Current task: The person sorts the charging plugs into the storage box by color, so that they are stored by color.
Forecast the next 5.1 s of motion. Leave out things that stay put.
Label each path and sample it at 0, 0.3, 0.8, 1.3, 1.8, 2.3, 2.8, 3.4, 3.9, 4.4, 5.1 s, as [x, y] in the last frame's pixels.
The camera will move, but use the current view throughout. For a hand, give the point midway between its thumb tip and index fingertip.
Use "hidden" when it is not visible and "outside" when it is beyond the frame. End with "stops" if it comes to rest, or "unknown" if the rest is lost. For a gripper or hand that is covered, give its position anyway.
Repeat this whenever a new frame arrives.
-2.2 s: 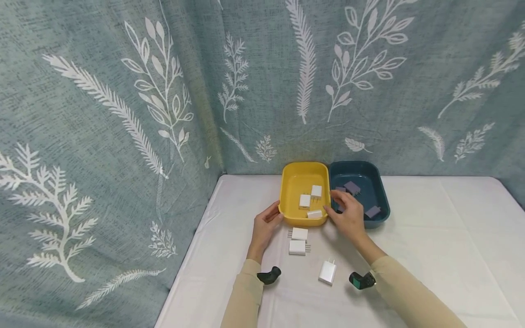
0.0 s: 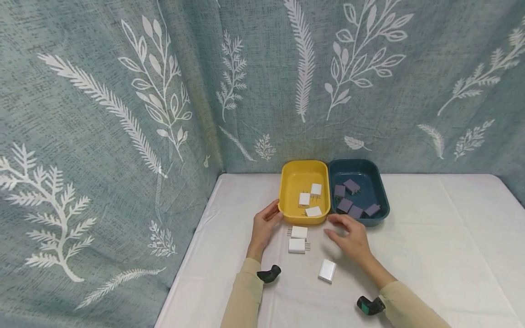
white charging plug: [327, 271] [327, 271] [327, 271] [327, 271] [327, 271] [327, 271] [327, 270] [322, 267] [322, 267] [321, 267] [320, 261]
right hand: [314, 222] [314, 225] [312, 235] [310, 243] [307, 251] [308, 258] [311, 263] [309, 260] [309, 261] [309, 260] [310, 254]

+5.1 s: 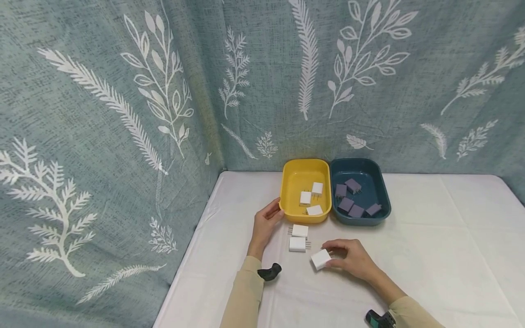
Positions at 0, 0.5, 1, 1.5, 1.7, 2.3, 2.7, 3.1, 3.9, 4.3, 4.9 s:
white charging plug: [321, 260] [320, 252] [317, 245] [314, 237] [313, 233] [310, 224] [309, 219] [306, 213] [301, 203] [299, 200] [295, 208]
right hand: [310, 253] [309, 246] [307, 240] [305, 232] [305, 229] [303, 221] [301, 217] [298, 211] [292, 201] stops

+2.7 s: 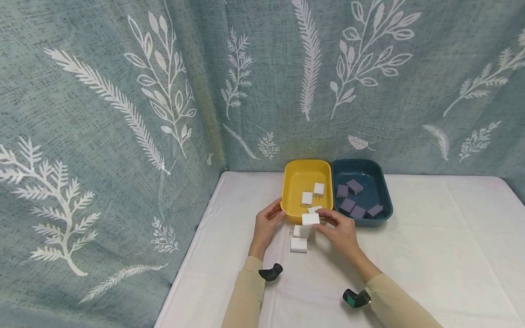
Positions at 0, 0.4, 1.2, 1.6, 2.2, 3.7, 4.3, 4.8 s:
white charging plug: [311, 220] [307, 214] [303, 204] [301, 201] [297, 209] stops
right hand: [303, 217] [300, 211] [294, 201] [292, 199] [295, 199] [302, 213] [296, 226] [291, 235]

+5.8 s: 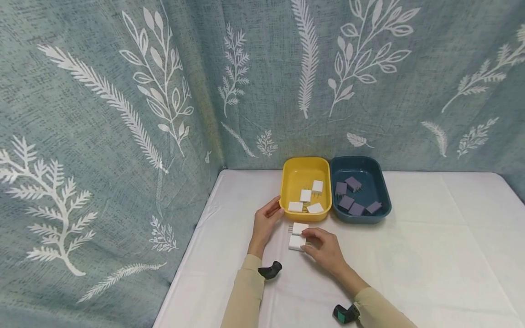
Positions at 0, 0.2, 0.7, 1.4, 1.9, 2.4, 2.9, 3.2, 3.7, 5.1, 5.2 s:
white charging plug: [297, 242] [297, 243] [297, 243] [296, 244] [296, 243] [296, 243] [296, 244] [296, 244] [296, 240] [297, 215] [297, 213]
right hand: [291, 238] [291, 238] [290, 241] [289, 242] [289, 243] [289, 242] [289, 243] [289, 242] [290, 239] [292, 216] [292, 214]

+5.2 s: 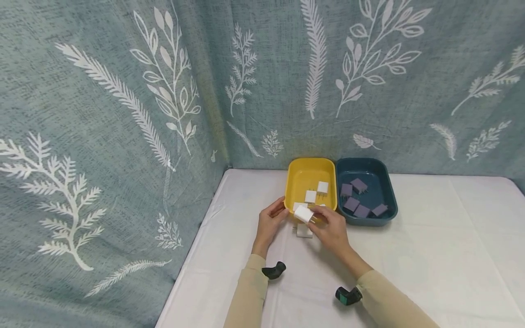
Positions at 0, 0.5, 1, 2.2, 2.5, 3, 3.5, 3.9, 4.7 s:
white charging plug: [304, 214] [303, 206] [301, 200] [299, 185] stops
right hand: [297, 215] [297, 207] [294, 201] [293, 187] [295, 182] [300, 187] [296, 195] [294, 201] [293, 211]

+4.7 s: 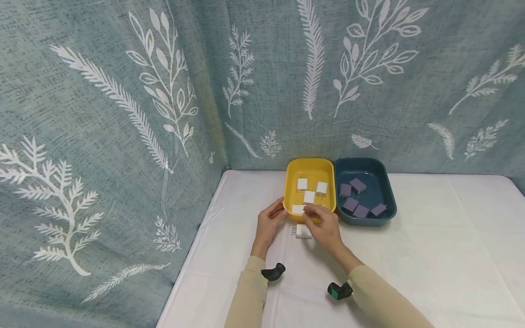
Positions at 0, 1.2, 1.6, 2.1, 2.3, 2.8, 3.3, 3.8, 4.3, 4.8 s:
white charging plug: [304, 231] [304, 231] [302, 231] [303, 231] [303, 231] [303, 232] [304, 233] [303, 230] [300, 229] [300, 219]
right hand: [292, 211] [293, 224] [294, 226] [295, 228] [295, 228] [296, 229] [296, 230] [295, 228] [292, 228] [292, 219]

